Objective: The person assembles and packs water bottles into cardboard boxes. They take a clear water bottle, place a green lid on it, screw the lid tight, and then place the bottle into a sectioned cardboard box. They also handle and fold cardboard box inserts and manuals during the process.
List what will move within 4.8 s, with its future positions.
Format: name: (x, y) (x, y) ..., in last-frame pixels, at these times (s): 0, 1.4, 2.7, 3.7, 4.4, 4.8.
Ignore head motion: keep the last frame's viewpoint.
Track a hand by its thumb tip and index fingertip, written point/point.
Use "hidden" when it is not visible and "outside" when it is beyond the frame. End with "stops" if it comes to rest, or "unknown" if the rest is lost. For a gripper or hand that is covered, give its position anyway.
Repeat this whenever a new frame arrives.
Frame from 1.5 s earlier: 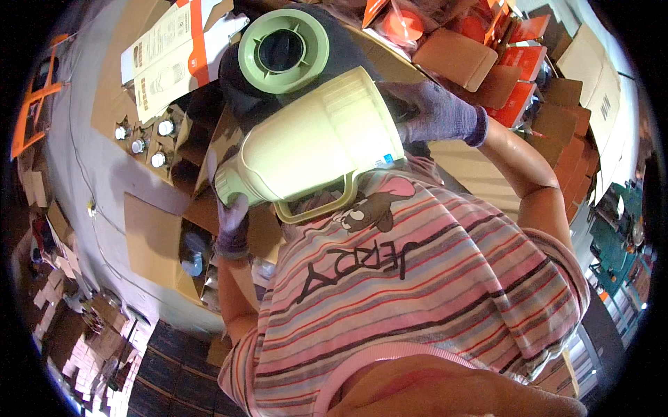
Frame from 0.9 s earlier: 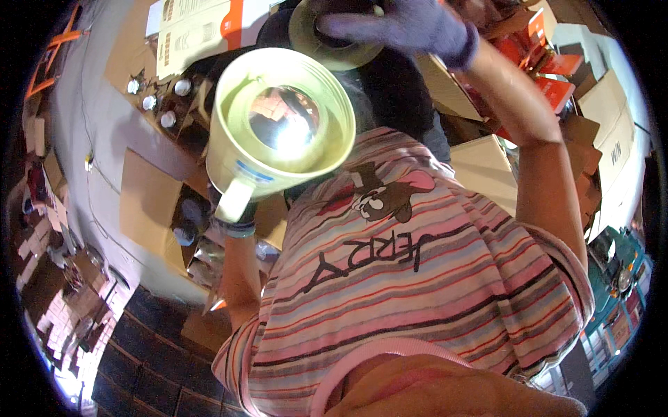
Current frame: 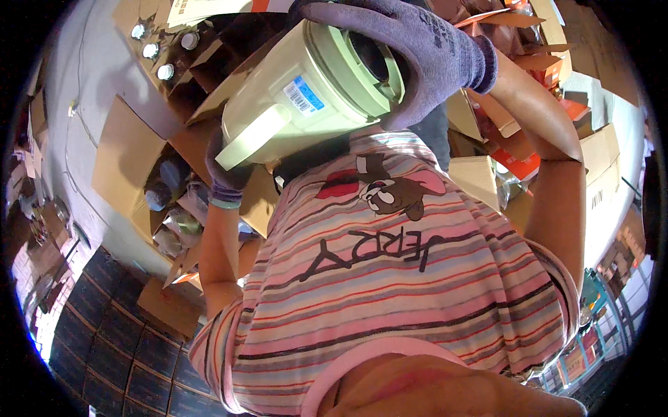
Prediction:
pale green thermos jug: (297, 99) (313, 68) (298, 70) (276, 84) (282, 61) (248, 67)
round green screw-on base cap: (361, 65) (436, 36) (421, 50) (347, 43) (390, 27) (347, 22)
left hand: (259, 151)/(235, 124) (129, 164)/(113, 104) (81, 156)/(125, 85) (205, 136)/(174, 117) (123, 146)/(132, 111) (117, 156)/(129, 112)
right hand: (396, 132)/outside (435, 62)/(417, 13) (433, 23)/outside (392, 56)/(386, 20) (398, 29)/outside (376, 10)/(370, 12)

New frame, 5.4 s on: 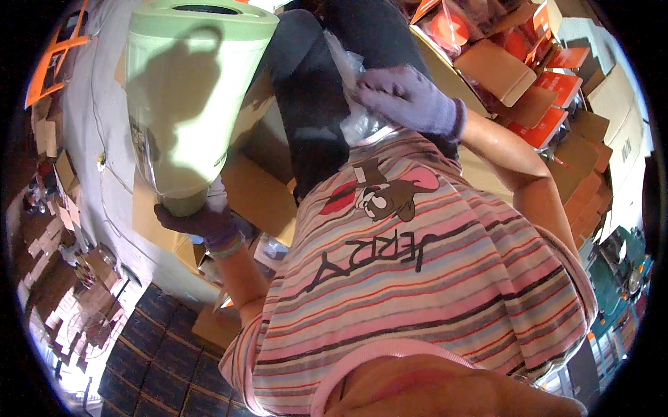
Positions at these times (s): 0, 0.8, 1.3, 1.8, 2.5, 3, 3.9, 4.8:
pale green thermos jug: (190, 104) (253, 102) (288, 120) (294, 124) (318, 93) stops
round green screw-on base cap: (205, 16) (325, 31) (377, 77) hidden hidden hidden hidden hidden
clear plastic bag: (353, 92) (326, 130) (379, 88) (333, 77) (309, 98) (313, 89) stops
white and orange product box: (202, 31) (202, 31) (202, 31) (202, 31) (206, 36) outside outside outside
left hand: (177, 198)/(159, 190) (238, 167)/(182, 185) (223, 184)/(187, 166) (274, 184)/(214, 125) (226, 61)/(231, 38) (109, 44)/(108, 36) (86, 61)/(67, 54) (195, 52)/(184, 46)
right hand: (360, 101)/(359, 104) (342, 101)/(343, 95) (391, 61)/(385, 66) (313, 89)/(310, 94) (380, 164)/(376, 153) outside outside unknown

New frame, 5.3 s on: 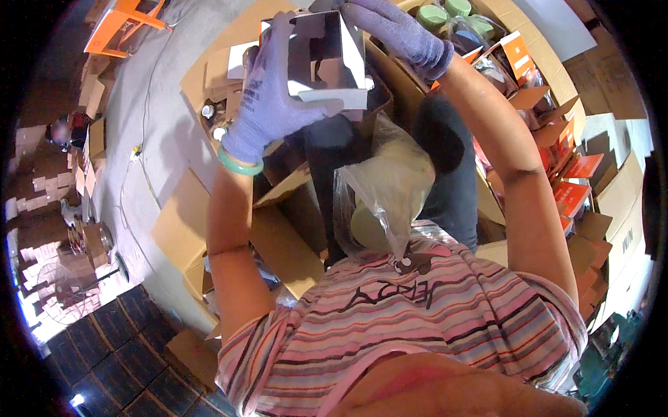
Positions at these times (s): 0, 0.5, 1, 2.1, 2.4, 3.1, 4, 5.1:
pale green thermos jug: (390, 193) (390, 193) (390, 193) (390, 193) (390, 193) (390, 193) (325, 55) (312, 64)
clear plastic bag: (385, 186) (385, 186) (385, 186) (385, 186) (385, 186) (385, 186) (325, 54) (311, 54)
white and orange product box: (318, 63) (317, 61) (319, 64) (329, 26) (301, 33) (315, 78) (303, 96) (314, 90)
left hand: (335, 91)/(296, 22) (321, 58)/(323, 12) (298, 37)/(284, 23) (221, 85)/(218, 43) (232, 71)/(213, 45) (317, 103)/(327, 64) (354, 97)/(346, 67) (315, 91)/(312, 82)
right hand: (341, 15)/(325, 10) (376, 25)/outside (334, 65)/(323, 47) outside (346, 8)/outside (390, 101)/(377, 80) outside (352, 82)/(335, 60)

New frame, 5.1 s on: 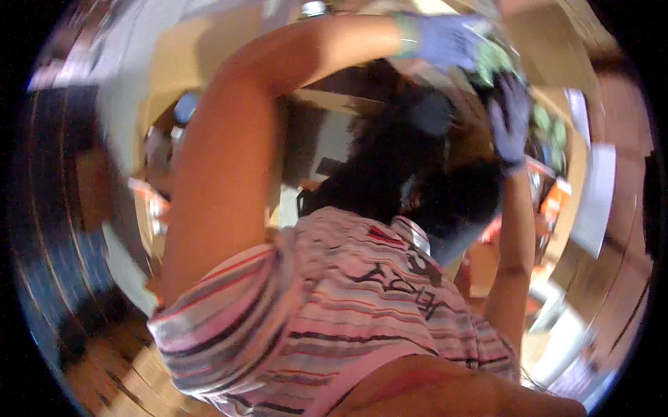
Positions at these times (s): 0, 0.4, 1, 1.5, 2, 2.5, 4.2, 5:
pale green thermos jug: (488, 63) (465, 22) (189, 76) (117, 133) (109, 123) (111, 151) (157, 117) (132, 109)
clear plastic bag: (493, 57) (472, 22) (176, 79) (108, 136) (103, 124) (108, 156) (155, 119) (127, 110)
white and orange product box: (464, 73) (446, 58) (142, 103) (147, 121) (147, 115) (144, 124) (168, 110) (164, 111)
left hand: (459, 72)/(462, 65) (437, 51)/(439, 36) (123, 118)/(120, 106) (110, 162)/(111, 153) (134, 117)/(124, 125) (140, 144)/(129, 151) (193, 113)/(189, 117) (159, 109)/(149, 100)
right hand: (491, 101)/(500, 79) (517, 102)/(549, 94) (482, 86)/(496, 69) (464, 80)/(475, 63) (462, 77)/(471, 62) (458, 78)/(461, 64) (428, 49)/(431, 38) (435, 51)/(435, 42)

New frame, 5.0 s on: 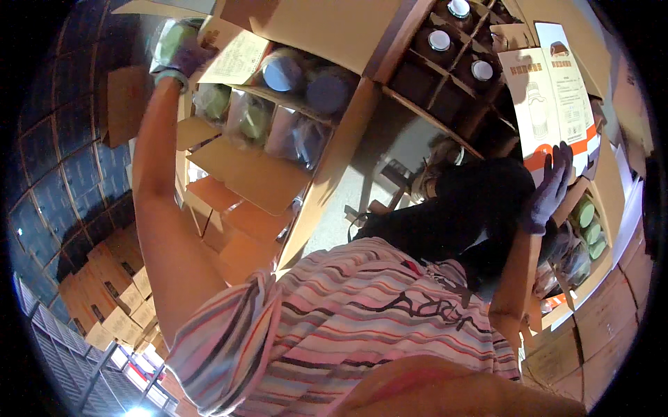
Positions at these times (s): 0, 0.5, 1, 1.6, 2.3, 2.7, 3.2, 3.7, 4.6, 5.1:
pale green thermos jug: (182, 45) (181, 53) (197, 52) (203, 54) (212, 54) (215, 53) (220, 52) (228, 59) stops
clear plastic bag: (174, 45) (175, 54) (191, 54) (197, 56) (206, 56) (209, 54) (216, 53) (222, 57) hidden hidden
white and orange product box: (224, 54) (224, 58) (233, 57) (234, 59) (235, 57) (237, 58) (231, 56) (231, 62) stops
white thermos jug with blue cap: (283, 72) (283, 72) (283, 72) (283, 72) (283, 72) (283, 72) (283, 72) (270, 66) (391, 205) (523, 317)
clear plastic bag: (300, 80) (300, 80) (300, 80) (300, 80) (300, 80) (300, 80) (300, 80) (289, 77) (408, 171) (521, 309)
left hand: (219, 49)/(207, 34) (216, 56)/(208, 55) (228, 61)/(216, 58) (241, 57)/(230, 57) (252, 54)/(238, 55) (254, 54)/(239, 61) (259, 54)/(246, 55) (303, 72)/(308, 54) (371, 127)/(396, 118) (503, 292)/(528, 271)
right hand: (560, 162)/(565, 146) (561, 165)/(565, 148) (553, 152)/(560, 138) (559, 158)/(565, 143) (560, 162)/(566, 147) (556, 163)/(560, 149) (543, 158)/(557, 148) (558, 187)/(568, 176) (447, 209)/(489, 193) (489, 285)/(511, 282)

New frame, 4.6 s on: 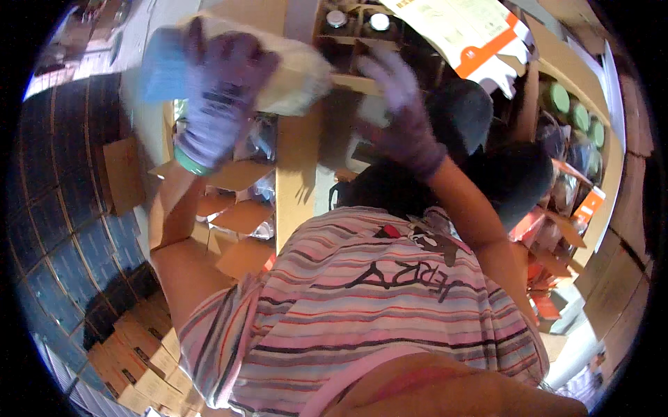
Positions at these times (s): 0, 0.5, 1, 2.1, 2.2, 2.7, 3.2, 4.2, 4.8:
white thermos jug with blue cap: (235, 71) (479, 134) (502, 161) (465, 149) (439, 115) (430, 116) (481, 185) (453, 165) (488, 172)
clear plastic bag: (277, 75) (500, 158) (497, 170) (494, 167) (528, 171) (481, 215) hidden hidden hidden
left hand: (256, 72)/(269, 58) (455, 141)/(466, 104) (404, 74)/(420, 38) (391, 140)/(385, 47) (354, 110)/(332, 34) (324, 98)/(320, 59) (429, 136)/(438, 95) (405, 84)/(412, 80) (427, 71)/(436, 65)
right hand: (358, 109)/(370, 66) (471, 180)/(497, 168) (491, 194)/(507, 195) (510, 186)/(523, 174) (534, 178)/(549, 170) (519, 217)/(535, 186) (493, 239)/(541, 208) (469, 273)/(518, 225) (499, 262)/(558, 207)

